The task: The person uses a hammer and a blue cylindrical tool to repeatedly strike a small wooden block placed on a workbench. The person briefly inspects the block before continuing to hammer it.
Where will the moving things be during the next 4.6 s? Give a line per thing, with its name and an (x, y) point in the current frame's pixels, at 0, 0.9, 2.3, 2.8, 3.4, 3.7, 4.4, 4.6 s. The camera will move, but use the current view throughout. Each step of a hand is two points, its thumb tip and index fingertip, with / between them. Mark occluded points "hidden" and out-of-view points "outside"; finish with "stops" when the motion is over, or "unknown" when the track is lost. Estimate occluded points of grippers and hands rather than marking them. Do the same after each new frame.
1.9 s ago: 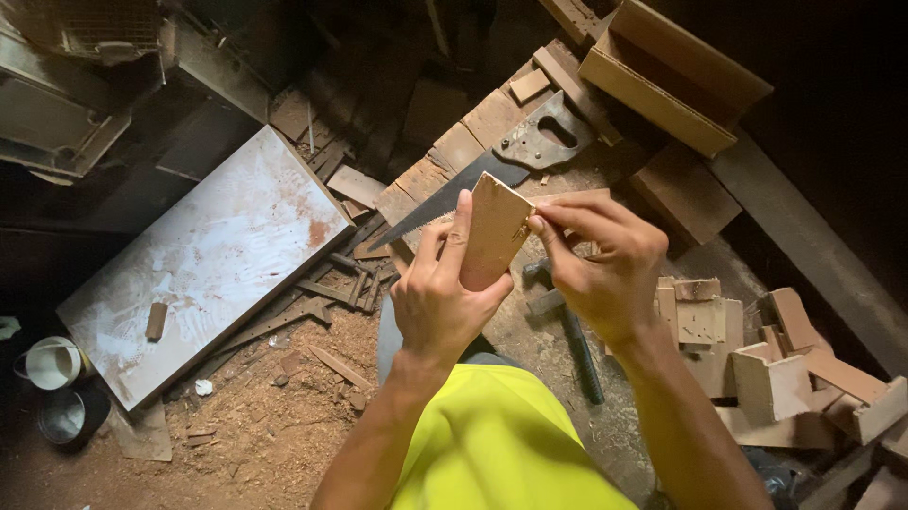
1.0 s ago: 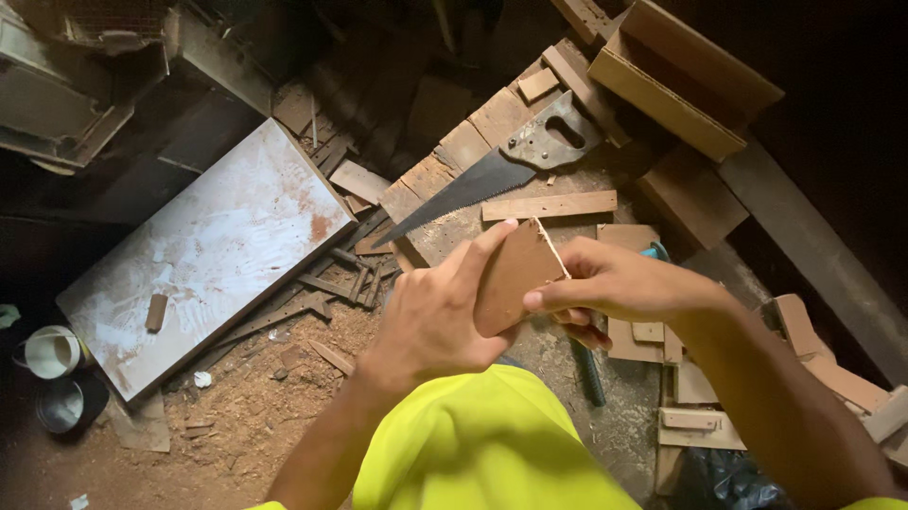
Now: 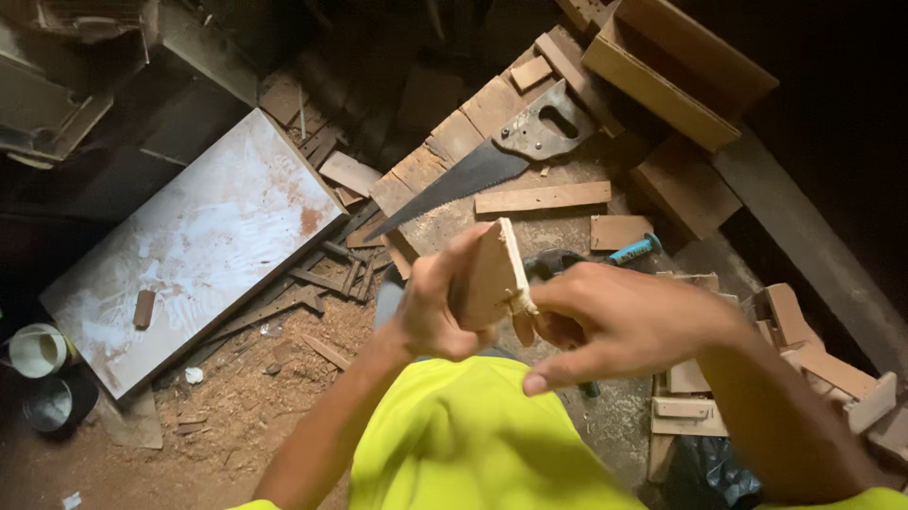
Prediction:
small flat wooden block: (492, 275) (474, 273) stops
claw hammer with black handle: (567, 319) (567, 319) (583, 321) (579, 303) (580, 299) (578, 299) (529, 250) (518, 260)
blue-handled chisel: (613, 261) (613, 261) (609, 237) (419, 185) (378, 207) (388, 216) stops
left hand: (492, 319)/(492, 223) (471, 261)/(468, 248) (615, 268)/(622, 246) (475, 208)/(452, 219) (467, 212)/(449, 224) (476, 214)/(459, 227) (484, 216)/(472, 224) (478, 209)/(465, 218)
right hand: (532, 384)/(559, 354) (483, 311)/(480, 309) (564, 332)/(574, 321) (577, 328)/(589, 318) (583, 324)/(594, 315) (583, 324)/(595, 315) (520, 286)/(526, 302) (538, 300)/(544, 302)

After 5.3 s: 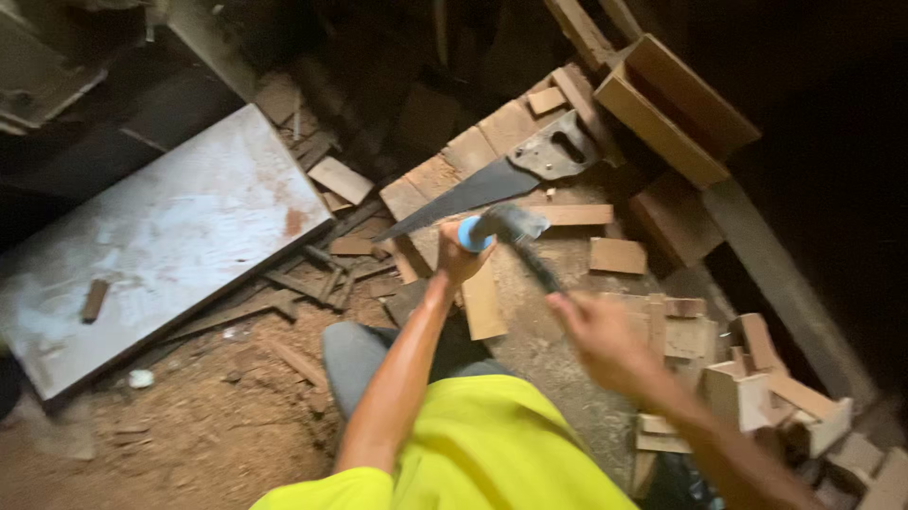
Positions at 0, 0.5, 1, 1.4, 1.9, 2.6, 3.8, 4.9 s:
claw hammer with black handle: (548, 280) (538, 284) (563, 265) (532, 301) (540, 326) (532, 329) (533, 327) (586, 268)
blue-handled chisel: (472, 237) (468, 236) (480, 238) (472, 235) (453, 235) (451, 227) (463, 246) (463, 245)
left hand: (495, 237)/(488, 234) (489, 240)/(494, 234) (497, 235)/(486, 241) (492, 238)/(487, 241) (483, 238)/(473, 245) (486, 219)/(473, 233) (494, 233)/(476, 249) (490, 228)/(473, 246)
right hand: (554, 302)/(561, 339) (551, 311)/(569, 348) (586, 307)/(582, 335) (545, 324)/(562, 355) (541, 329)/(548, 360) (531, 330)/(543, 362) (532, 328)/(543, 360) (593, 306)/(587, 332)

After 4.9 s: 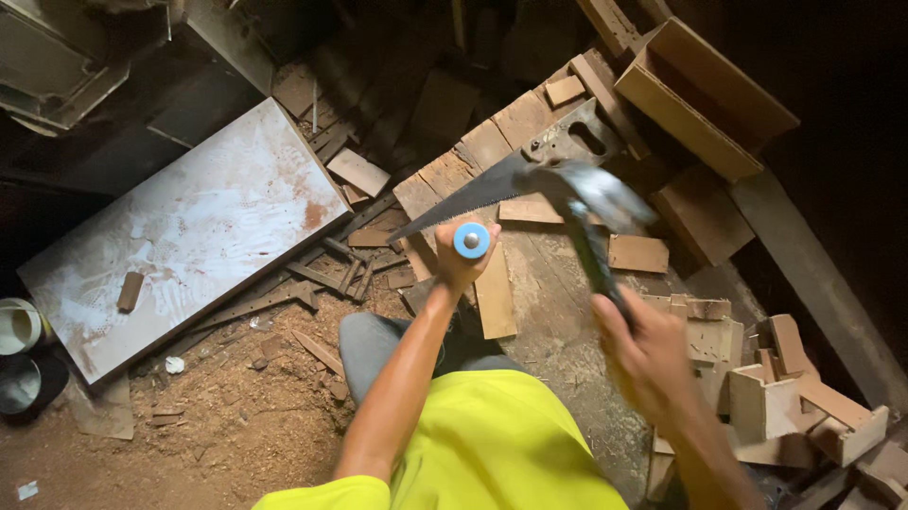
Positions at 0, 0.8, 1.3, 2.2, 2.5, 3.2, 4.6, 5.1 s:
claw hammer with black handle: (597, 269) (537, 304) (552, 305) (559, 311) (570, 304) (543, 327) stops
blue-handled chisel: (471, 242) (462, 242) (470, 249) (474, 250) (472, 248) (439, 225) (467, 236) (484, 228)
left hand: (499, 225)/(481, 244) (490, 237)/(474, 249) (492, 248)/(487, 239) (496, 243)/(486, 243) (495, 231)/(479, 247) (457, 198)/(460, 219) (495, 218)/(482, 231) (523, 234)/(497, 239)
right hand: (602, 310)/(597, 334) (552, 327)/(574, 350) (549, 330)/(561, 351) (557, 334)/(559, 354) (576, 320)/(585, 354) (538, 332)/(550, 364) stops

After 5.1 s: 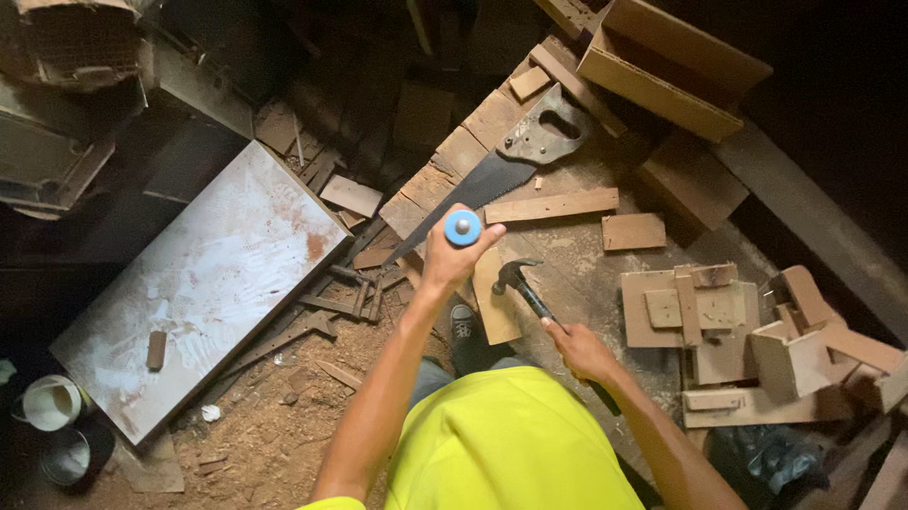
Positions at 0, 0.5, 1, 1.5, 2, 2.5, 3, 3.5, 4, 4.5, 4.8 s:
claw hammer with black handle: (548, 317) (553, 314) (569, 292) (562, 284) (563, 294) (576, 285) (562, 294) (554, 299) (555, 295) (540, 298) (558, 287)
blue-handled chisel: (463, 229) (483, 227) (475, 227) (463, 244) (472, 245) (482, 242) (477, 243) (478, 237) (479, 243) (470, 243) (483, 243)
left hand: (501, 228)/(478, 237) (514, 221)/(496, 235) (502, 219)/(486, 234) (488, 235)/(471, 246) (498, 236)/(490, 252) (505, 237)/(487, 246) (500, 240)/(491, 249) (503, 236)/(495, 238) (504, 243)/(503, 240) (504, 245)/(498, 237) (508, 246)/(505, 237)
right hand: (544, 320)/(564, 350) (550, 316)/(566, 350) (571, 304)/(572, 336) (572, 312)/(584, 345) (582, 332)/(582, 355) (582, 322)/(585, 357) (558, 322)/(562, 340) (555, 320)/(571, 356) (568, 322)/(575, 351) (558, 329)/(582, 363) (569, 318)/(572, 343)

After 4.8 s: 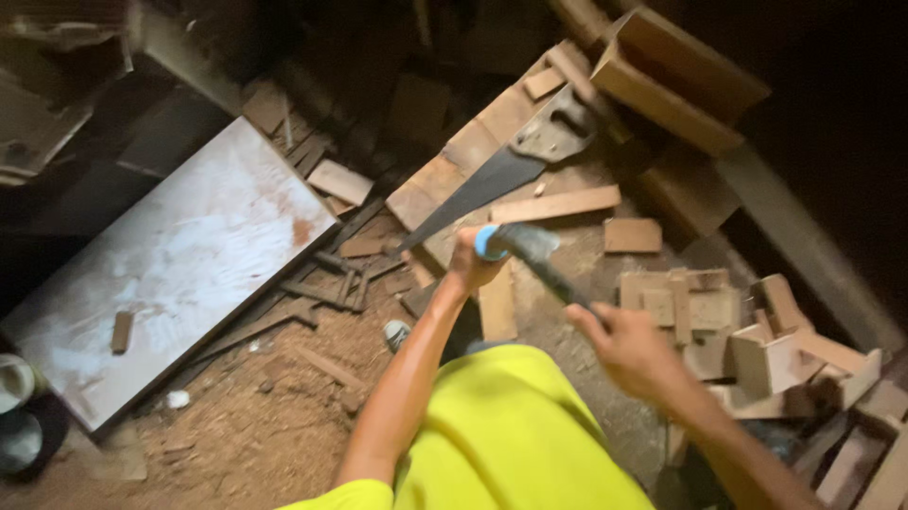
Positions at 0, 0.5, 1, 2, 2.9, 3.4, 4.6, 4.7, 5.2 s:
claw hammer with black handle: (566, 290) (541, 310) (535, 316) (535, 319) (536, 318) (537, 318) (571, 301) (564, 310) (541, 304)
blue-handled chisel: (488, 244) (438, 238) (394, 247) (456, 244) (466, 244) (461, 245) (473, 246) stops
left hand: (512, 249)/(510, 239) (462, 228)/(461, 242) (398, 226)/(398, 241) (486, 234)/(476, 253) (497, 238)/(475, 257) (491, 236)/(473, 255) (496, 243)/(483, 247) (497, 243)/(485, 249) (499, 242)/(491, 249)
right hand: (577, 320)/(577, 346) (536, 308)/(550, 339) (533, 315)/(548, 352) (535, 317)/(551, 353) (535, 317)/(552, 352) (536, 317)/(553, 351) (570, 326)/(580, 342) (553, 322)/(568, 344) (546, 329)/(565, 362)

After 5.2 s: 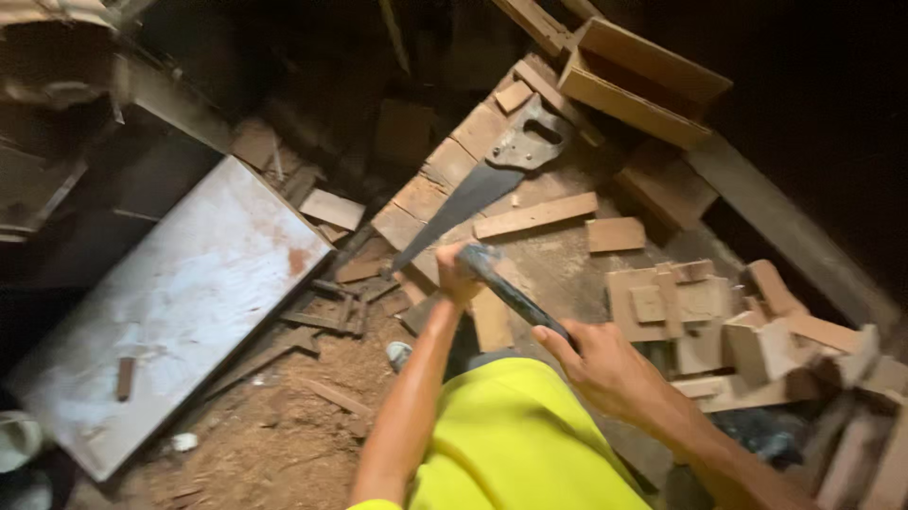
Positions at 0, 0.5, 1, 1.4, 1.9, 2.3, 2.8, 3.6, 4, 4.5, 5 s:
claw hammer with black handle: (531, 312) (538, 308) (540, 280) (528, 324) (525, 323) (525, 323) (582, 250) (559, 290) (553, 286) (528, 323) (541, 319)
blue-handled chisel: (468, 259) (463, 264) (461, 263) (432, 249) (437, 240) (445, 239) (458, 237) (461, 247) (455, 247) (443, 243) (451, 244)
left hand: (489, 254)/(483, 261) (487, 266)/(481, 260) (486, 252)/(472, 263) (457, 241)/(452, 250) (458, 235)/(452, 239) (469, 234)/(458, 234) (481, 237)/(467, 228) (483, 247)/(469, 231) (475, 251)/(468, 238) (465, 244)/(456, 234) (473, 245)/(464, 235)
right hand: (537, 336)/(559, 367) (553, 337)/(568, 361) (544, 292)/(556, 328) (527, 327)/(543, 358) (526, 325)/(542, 356) (525, 327)/(543, 358) (587, 288)/(580, 322) (562, 306)/(580, 340) (554, 303)/(568, 337) (528, 332)/(542, 360) (538, 325)/(550, 356)

